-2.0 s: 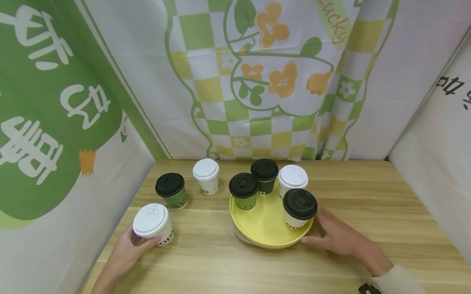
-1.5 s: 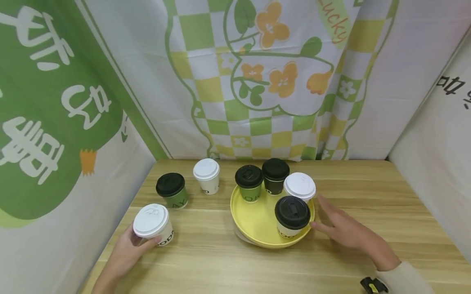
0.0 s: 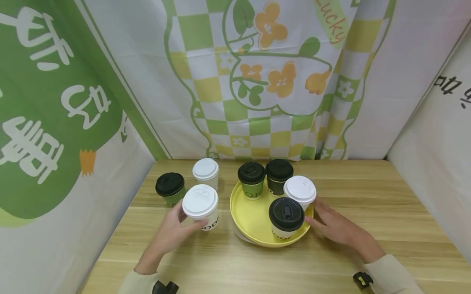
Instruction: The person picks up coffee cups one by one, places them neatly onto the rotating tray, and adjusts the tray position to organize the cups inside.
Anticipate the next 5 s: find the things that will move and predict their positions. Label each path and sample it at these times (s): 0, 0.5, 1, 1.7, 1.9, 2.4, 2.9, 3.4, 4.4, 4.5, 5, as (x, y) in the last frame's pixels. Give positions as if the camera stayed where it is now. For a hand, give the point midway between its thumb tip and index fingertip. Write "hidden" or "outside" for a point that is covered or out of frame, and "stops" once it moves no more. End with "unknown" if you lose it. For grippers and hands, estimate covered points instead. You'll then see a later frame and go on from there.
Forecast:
white cup with white lid: (202, 207) (227, 201) (240, 201) (251, 204) (253, 204) (256, 204) (261, 202) (264, 201) (267, 197) stops
left hand: (196, 205) (221, 199) (233, 198) (244, 202) (246, 202) (250, 202) (254, 202) (252, 202) (248, 198) (241, 197) (210, 195)

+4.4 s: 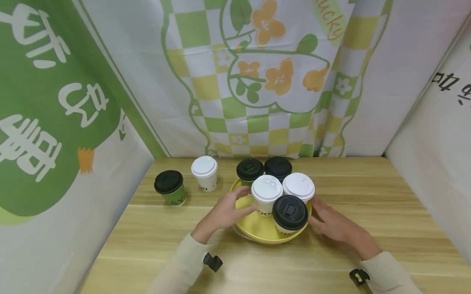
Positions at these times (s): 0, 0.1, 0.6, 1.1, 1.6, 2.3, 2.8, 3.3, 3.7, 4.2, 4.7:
white cup with white lid: (205, 174) (205, 174) (205, 174) (205, 174) (205, 172) (206, 172) (209, 173) (220, 175) (227, 177) (233, 178) (237, 179)
left hand: (246, 195) (240, 195) (209, 193) (199, 182) (201, 175) (202, 174) (206, 174) (218, 175) (224, 178) (230, 179) (233, 179)

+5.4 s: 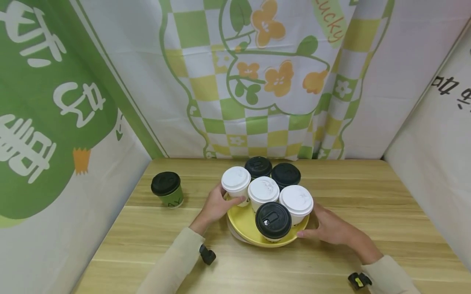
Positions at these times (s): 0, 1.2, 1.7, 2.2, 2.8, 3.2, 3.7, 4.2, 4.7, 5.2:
green cup with black lid: (168, 189) (168, 189) (168, 189) (168, 189) (167, 190) (167, 190) (169, 190) (180, 190) (200, 186) (214, 185)
left hand: (234, 186) (223, 194) (187, 212) (151, 206) (160, 190) (162, 188) (165, 189) (176, 189) (196, 186) (210, 186)
right hand: (290, 209) (290, 209) (294, 209) (299, 196) (295, 190) (294, 191) (297, 198) stops

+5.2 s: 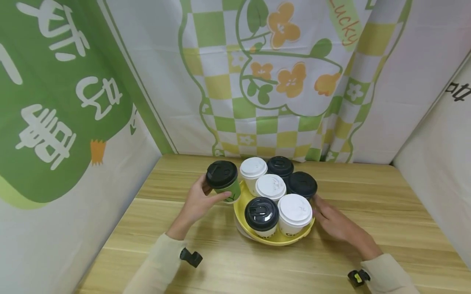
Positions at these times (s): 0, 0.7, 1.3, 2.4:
green cup with black lid: (224, 181) (237, 185) (239, 189) (241, 195)
left hand: (219, 182) (231, 185) (234, 187) (236, 195)

